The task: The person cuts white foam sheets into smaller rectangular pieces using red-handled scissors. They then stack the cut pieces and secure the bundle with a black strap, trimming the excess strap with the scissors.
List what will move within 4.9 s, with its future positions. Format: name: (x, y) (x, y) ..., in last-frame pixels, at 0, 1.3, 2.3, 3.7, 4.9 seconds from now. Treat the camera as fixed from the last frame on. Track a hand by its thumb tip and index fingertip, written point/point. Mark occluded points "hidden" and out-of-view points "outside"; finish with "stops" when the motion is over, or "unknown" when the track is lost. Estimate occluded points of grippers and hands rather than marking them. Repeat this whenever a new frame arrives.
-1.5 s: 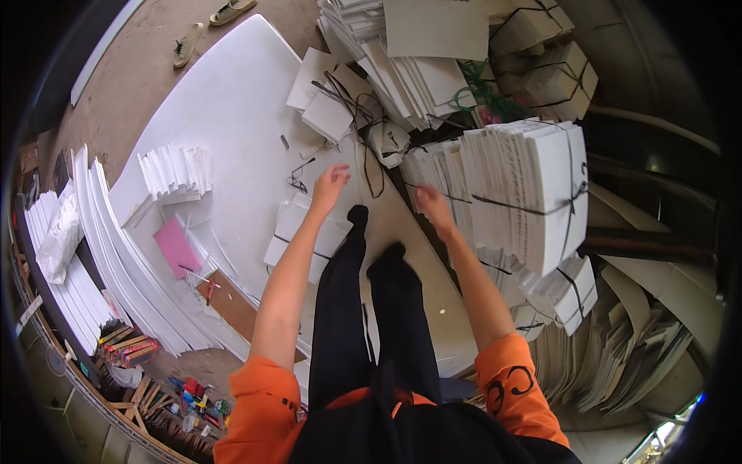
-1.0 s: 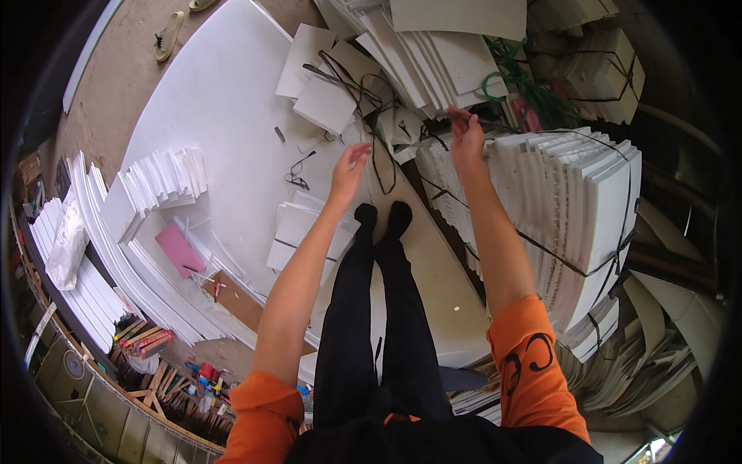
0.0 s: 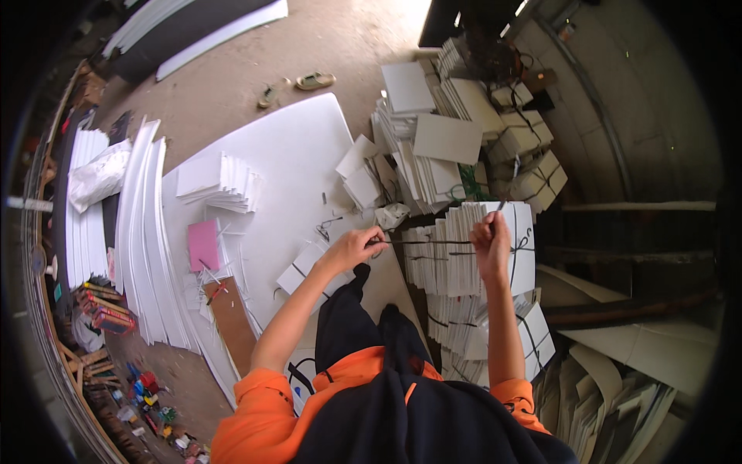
long black strap: (427, 241) (215, 344) (194, 228) (296, 229) (299, 200)
left hand: (386, 247)/(377, 242) (163, 402)/(168, 397) (101, 321)/(114, 323) (225, 265)/(223, 262) (313, 296)/(300, 310)
right hand: (500, 213)/(489, 223) (227, 385)/(228, 381) (305, 129)/(310, 129) (332, 173)/(325, 169) (316, 240)/(319, 226)

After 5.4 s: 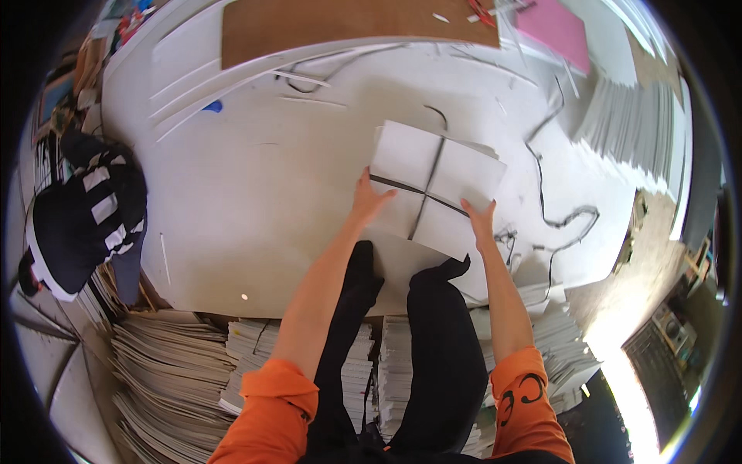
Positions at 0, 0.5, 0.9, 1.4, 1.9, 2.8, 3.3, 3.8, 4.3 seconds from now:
long black strap: (556, 223) (556, 223) (556, 223) (556, 223) (556, 223) (596, 147) (567, 153) (542, 155) (561, 170)
strapped bundle of white foam pieces: (431, 189) (341, 129) (357, 121) stops
left hand: (394, 192)/(363, 165) (316, 158)/(287, 141) (318, 202)/(299, 170) (490, 174)/(499, 148) (518, 162)/(533, 155) (529, 25)/(532, 8) (526, 82)/(517, 77) (474, 63)/(471, 54) (588, 67)/(586, 46)
right hand: (461, 198)/(488, 196) (387, 128)/(412, 105) (536, 208)/(542, 196) (543, 286)/(541, 282) (528, 205)/(541, 198) (606, 182)/(600, 182) (576, 189)/(570, 196) (569, 207)/(568, 211) (651, 243)/(651, 239)

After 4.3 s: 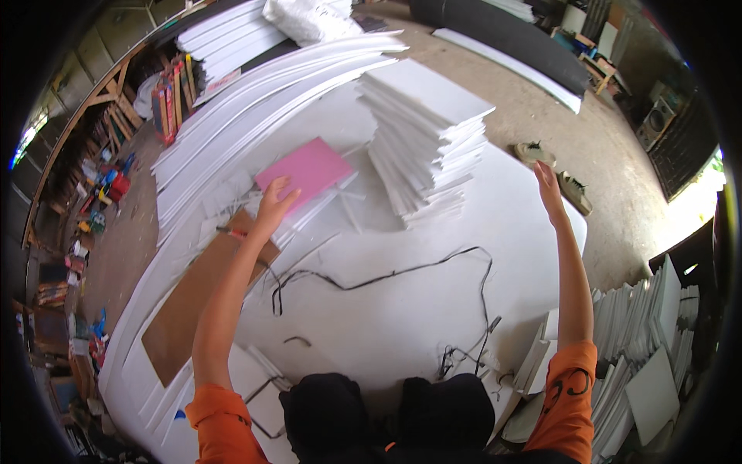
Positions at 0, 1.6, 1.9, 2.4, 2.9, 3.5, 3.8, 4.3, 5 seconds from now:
long black strap: (400, 273) (400, 273) (377, 278) (348, 291) (439, 266) stops
white foam pieces, batch 1: (427, 92) (381, 254) (419, 266) (386, 284) (394, 283) (394, 283) (394, 283) (394, 283) hidden
white foam pieces, batch 2: hidden (433, 110) (433, 110) (433, 110) (433, 110) (424, 111) (409, 137) (390, 253) (387, 283)
left hand: (302, 191)/(293, 177) (365, 275)/(357, 261) (354, 287)/(350, 274) (333, 297)/(330, 288) (387, 179)/(383, 163) (406, 131)/(389, 124) (380, 206)/(367, 176) (379, 277)/(357, 253) (372, 286)/(350, 266)
right hand: (538, 167)/(539, 163) (403, 274)/(416, 259) (440, 279)/(451, 266) (410, 288)/(428, 266) (486, 138)/(497, 128) (452, 131)/(472, 124) (451, 144)/(458, 126) (414, 257)/(420, 239) (412, 262)/(426, 248)

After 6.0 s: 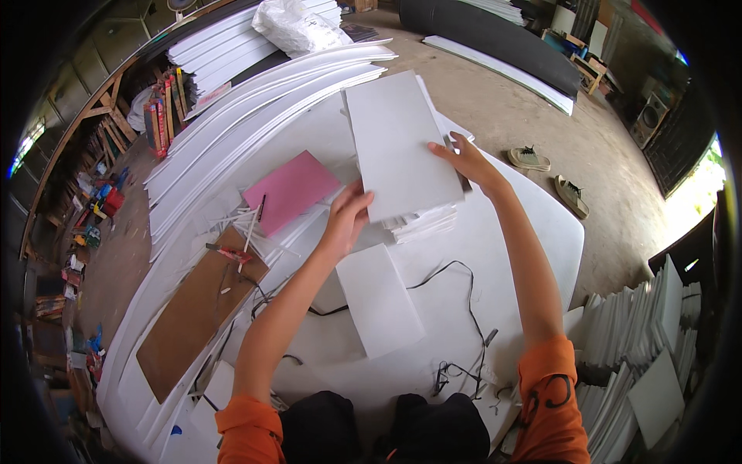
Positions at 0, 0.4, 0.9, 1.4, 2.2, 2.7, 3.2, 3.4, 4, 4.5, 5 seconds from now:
white foam pieces, batch 3: (402, 147) (371, 294) (377, 302) (377, 302) hidden hidden hidden hidden hidden hidden hidden
white foam pieces, batch 4: hidden (405, 127) (405, 127) (407, 126) (382, 267) (378, 305) (378, 305) (378, 305) hidden hidden hidden
white foam pieces, batch 5: hidden hidden hidden hidden (413, 134) (413, 134) (412, 133) (414, 131) (379, 294) (371, 303) (379, 309)
left hand: (374, 194)/(373, 182) (360, 310)/(348, 297) (360, 272)/(333, 253) (416, 156)/(392, 148) (360, 298)/(335, 263) (357, 290)/(329, 261) (412, 160)/(400, 161) (403, 154)/(395, 156) (353, 303)/(331, 285) (358, 312)/(321, 291) (415, 169)/(404, 169)
right hand: (430, 150)/(454, 136) (393, 284)/(405, 265) (439, 229)/(450, 214) (451, 145)/(472, 138) (405, 250)/(415, 228) (426, 236)/(438, 217) (455, 147)/(468, 151) (454, 147)/(466, 149) (405, 278)/(412, 256) (403, 278)/(413, 257) (454, 154)/(463, 154)

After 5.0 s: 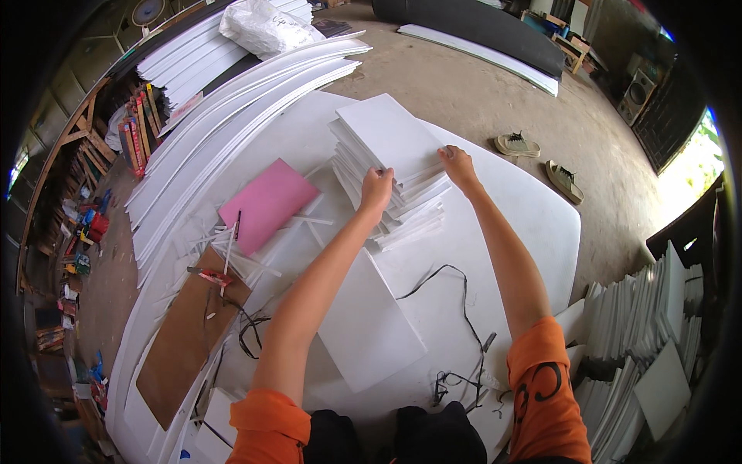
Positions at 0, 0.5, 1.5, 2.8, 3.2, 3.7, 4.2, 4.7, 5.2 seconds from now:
white foam pieces, batch 6: (392, 135) (375, 192) (363, 340) (363, 340) hidden hidden hidden hidden hidden
white foam pieces, batch 7: hidden hidden (397, 144) (327, 262) (350, 322) (356, 322) (356, 322) hidden hidden
white foam pieces, batch 8: hidden hidden hidden hidden (386, 157) (388, 148) (381, 152) (345, 306) (354, 324)
left hand: (392, 171)/(382, 171) (365, 249)/(348, 230) (390, 207)/(366, 187) (324, 285)/(300, 259) (343, 326)/(304, 300) (389, 194)/(372, 184) (387, 201)/(367, 187) (323, 315)/(294, 295) (343, 262)/(309, 236)
right hand: (436, 149)/(445, 147) (411, 189)/(419, 172) (447, 161)/(460, 156) (356, 268)/(374, 233) (364, 302)/(382, 272) (440, 157)/(458, 152) (428, 164)/(434, 160) (401, 316)/(403, 296) (433, 229)/(443, 216)

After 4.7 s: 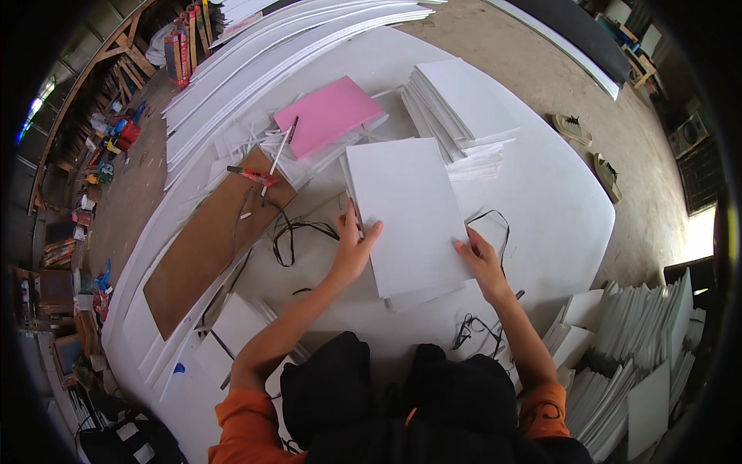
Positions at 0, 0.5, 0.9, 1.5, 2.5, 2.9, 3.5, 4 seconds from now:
white foam pieces, batch 8: (408, 216) (413, 236) (413, 236) hidden hidden hidden hidden hidden
white foam pieces, batch 9: (467, 99) (467, 99) (462, 98) (403, 189) (408, 231) (401, 243) stops
left hand: (380, 223)/(350, 200) (415, 173)/(383, 142) (467, 132)/(451, 128) (371, 177)/(356, 157) (393, 203)/(353, 172) (459, 130)/(429, 111) (444, 134)/(427, 123) (451, 139)/(444, 138)
right hand: (457, 241)/(458, 224) (495, 170)/(504, 163) (507, 120)/(514, 127) (461, 213)/(459, 197) (446, 198)/(460, 177) (504, 137)/(512, 131) (492, 134)/(503, 130) (521, 115)/(528, 115)

